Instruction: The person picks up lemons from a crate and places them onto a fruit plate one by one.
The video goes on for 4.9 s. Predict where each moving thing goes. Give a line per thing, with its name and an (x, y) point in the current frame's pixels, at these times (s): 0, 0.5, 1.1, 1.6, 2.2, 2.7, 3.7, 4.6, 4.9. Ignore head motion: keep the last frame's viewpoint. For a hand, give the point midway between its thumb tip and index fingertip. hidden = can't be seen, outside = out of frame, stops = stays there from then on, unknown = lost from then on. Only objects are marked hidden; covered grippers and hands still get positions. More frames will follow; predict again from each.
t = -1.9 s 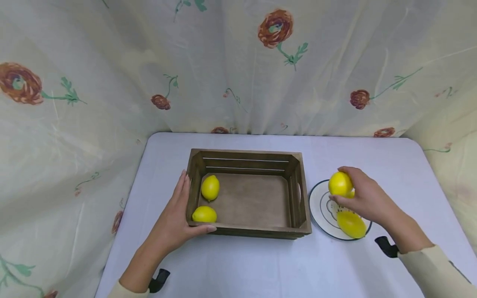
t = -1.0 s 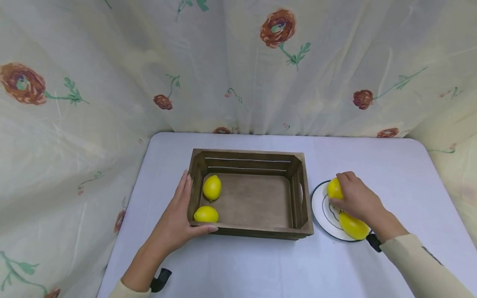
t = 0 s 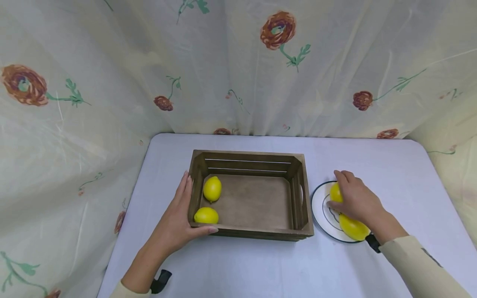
right hand: (330, 187) (331, 168) (292, 165) (243, 172) (218, 182) (216, 186) (220, 191) (225, 198) (226, 197)

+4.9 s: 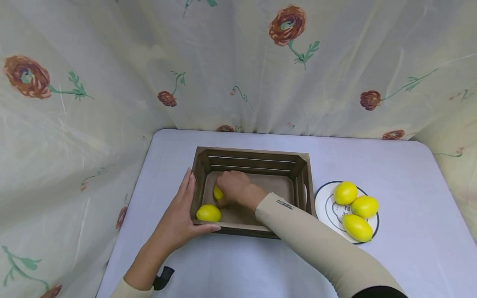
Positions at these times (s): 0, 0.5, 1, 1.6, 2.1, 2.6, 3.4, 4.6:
yellow lemon: (219, 191) (218, 187) (219, 181) (232, 186) (255, 203) (297, 216) (342, 202) (327, 195)
right hand: (229, 195) (227, 191) (227, 183) (236, 188) (254, 202) (291, 212) (334, 198) (322, 192)

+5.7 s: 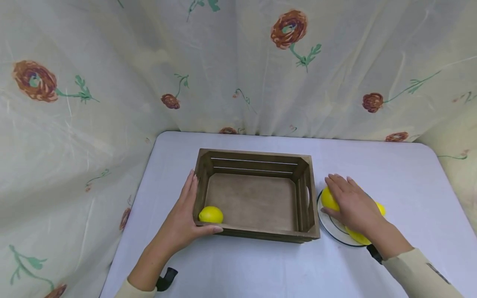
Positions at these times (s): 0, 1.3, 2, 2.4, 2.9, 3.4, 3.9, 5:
yellow lemon: (211, 215) (211, 215) (211, 215) (210, 215) (212, 217) (214, 216) (216, 214) (241, 197)
right hand: (324, 192) (243, 184) (220, 208) (217, 211) (221, 213) (222, 213) (224, 210) (248, 195)

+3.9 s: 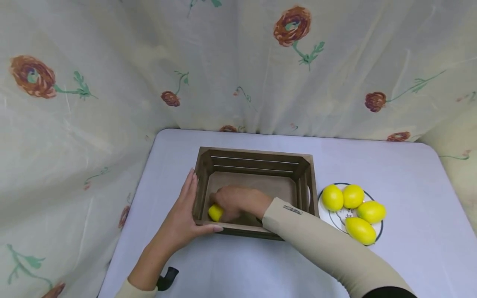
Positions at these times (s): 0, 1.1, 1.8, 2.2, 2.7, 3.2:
yellow lemon: (216, 213) (242, 197) (338, 206) (341, 221) (337, 223) (335, 222)
right hand: (224, 209) (249, 195) (333, 205) (340, 217) (336, 219) (334, 219)

